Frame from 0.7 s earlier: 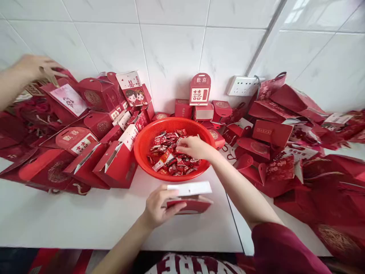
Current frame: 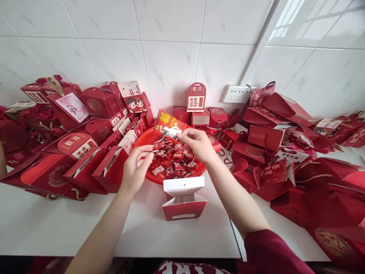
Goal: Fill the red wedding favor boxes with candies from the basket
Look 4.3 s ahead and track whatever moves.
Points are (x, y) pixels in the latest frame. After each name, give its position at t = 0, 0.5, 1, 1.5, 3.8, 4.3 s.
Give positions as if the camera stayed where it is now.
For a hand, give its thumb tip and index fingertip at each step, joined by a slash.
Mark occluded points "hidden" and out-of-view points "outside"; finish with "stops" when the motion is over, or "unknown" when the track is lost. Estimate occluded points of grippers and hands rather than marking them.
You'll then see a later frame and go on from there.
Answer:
red favor box with white flap and oval window: (184, 202) (184, 202) (184, 202) (184, 202) (193, 201) (194, 197)
red and gold snack packet: (170, 126) (182, 133) (183, 144) (201, 134) hidden hidden
left hand: (153, 154)/(154, 148) (175, 135)/(176, 132) (181, 145)/(181, 143) (179, 153)/(179, 147) (183, 179)/(187, 181) (179, 183)/(170, 194)
right hand: (176, 133)/(180, 141) (188, 140)/(187, 137) (184, 144)/(182, 139) (201, 139)/(201, 133) unknown

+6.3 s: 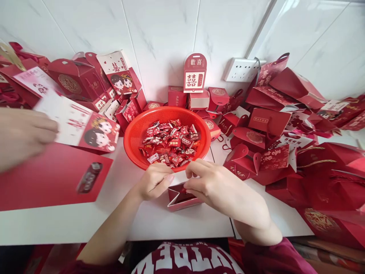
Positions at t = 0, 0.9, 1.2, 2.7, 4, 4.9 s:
red favor box with white flap and oval window: (185, 196) (190, 190) (190, 189) (188, 201) (178, 190) (104, 134)
left hand: (172, 175)/(167, 188) (157, 169)/(151, 160) (153, 165)/(151, 159) (178, 197)/(159, 171) (146, 172)/(156, 170) (91, 133)/(88, 132)
right hand: (189, 186)/(194, 193) (206, 184)/(200, 186) (206, 181)/(203, 184) (206, 185)/(204, 192) (215, 174)/(206, 165) (205, 159)/(201, 160)

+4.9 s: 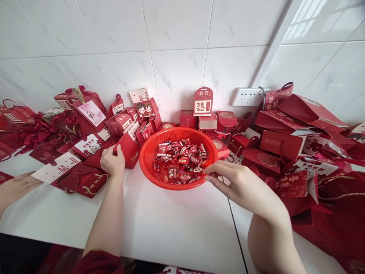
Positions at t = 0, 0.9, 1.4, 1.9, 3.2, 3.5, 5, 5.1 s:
favor box with cartoon couple: (143, 104) (140, 97) (135, 98) (119, 148) (83, 167) stops
left hand: (119, 146)/(116, 146) (154, 105)/(150, 95) (131, 102)/(131, 100) (104, 162)/(105, 153) (141, 171)/(138, 163) (141, 161)/(141, 154) (200, 183)/(204, 177) (193, 177)/(196, 169)
right hand: (210, 176)/(206, 177) (233, 163)/(229, 164) (230, 159)/(227, 160) (218, 168)/(214, 168) (214, 175)/(210, 173) (192, 193)/(191, 186) unknown

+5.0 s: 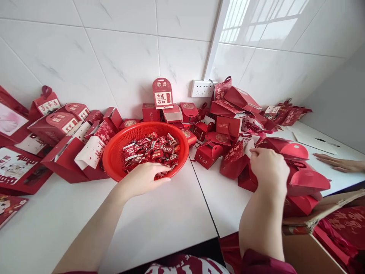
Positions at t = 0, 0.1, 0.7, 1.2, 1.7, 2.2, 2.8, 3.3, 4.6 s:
pink-red floral favor box: hidden (235, 159) (140, 140) (144, 142) (143, 152) (120, 132) (115, 126) (121, 127) (134, 156)
left hand: (169, 177)/(173, 171) (161, 173)/(164, 164) (141, 145)/(116, 125) (137, 150)/(124, 127) (130, 153)/(140, 150) (108, 147)/(109, 131) (106, 146)/(103, 127) (111, 145)/(109, 127) (120, 148)/(128, 145)

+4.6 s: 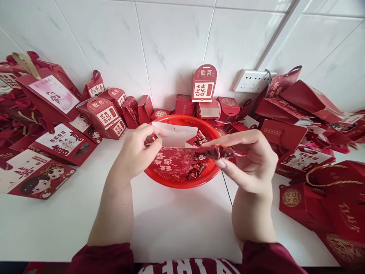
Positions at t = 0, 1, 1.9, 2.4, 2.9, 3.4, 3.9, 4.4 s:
pink-red floral favor box: (173, 152) (169, 132) (172, 133) (171, 133) (171, 134) (171, 133) (175, 135) (193, 152)
dark red wrapped candy: (216, 153) hidden hidden hidden hidden hidden hidden (194, 152)
red wrapped candy: hidden hidden hidden hidden hidden hidden (201, 162) (217, 155)
left hand: (159, 140)/(167, 137) (167, 135)/(163, 127) (168, 139)/(165, 128) (168, 140)/(165, 129) (168, 141)/(165, 130) (168, 142)/(165, 129) (172, 144)/(168, 131) (191, 162)/(191, 143)
right hand: (216, 161)/(226, 145) (198, 162)/(199, 168) (196, 156)/(191, 161) (196, 172)/(194, 164) (199, 173)/(186, 151) (194, 164)/(193, 161) (204, 160)/(201, 159) (220, 155)/(217, 153)

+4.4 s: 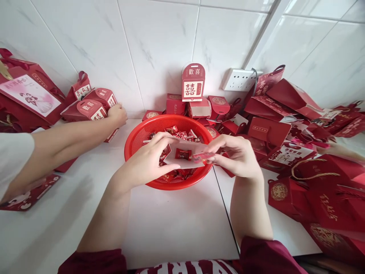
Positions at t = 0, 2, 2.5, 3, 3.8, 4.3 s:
pink-red floral favor box: (181, 154) (135, 109) (157, 117) (153, 118) (150, 119) (148, 121)
left hand: (179, 164)/(180, 145) (132, 120)/(117, 104) (150, 129)/(141, 110) (147, 128)/(137, 109) (146, 129)/(137, 109) (142, 129)/(135, 110)
right hand: (206, 156)/(203, 154) (176, 142)/(175, 133) unknown

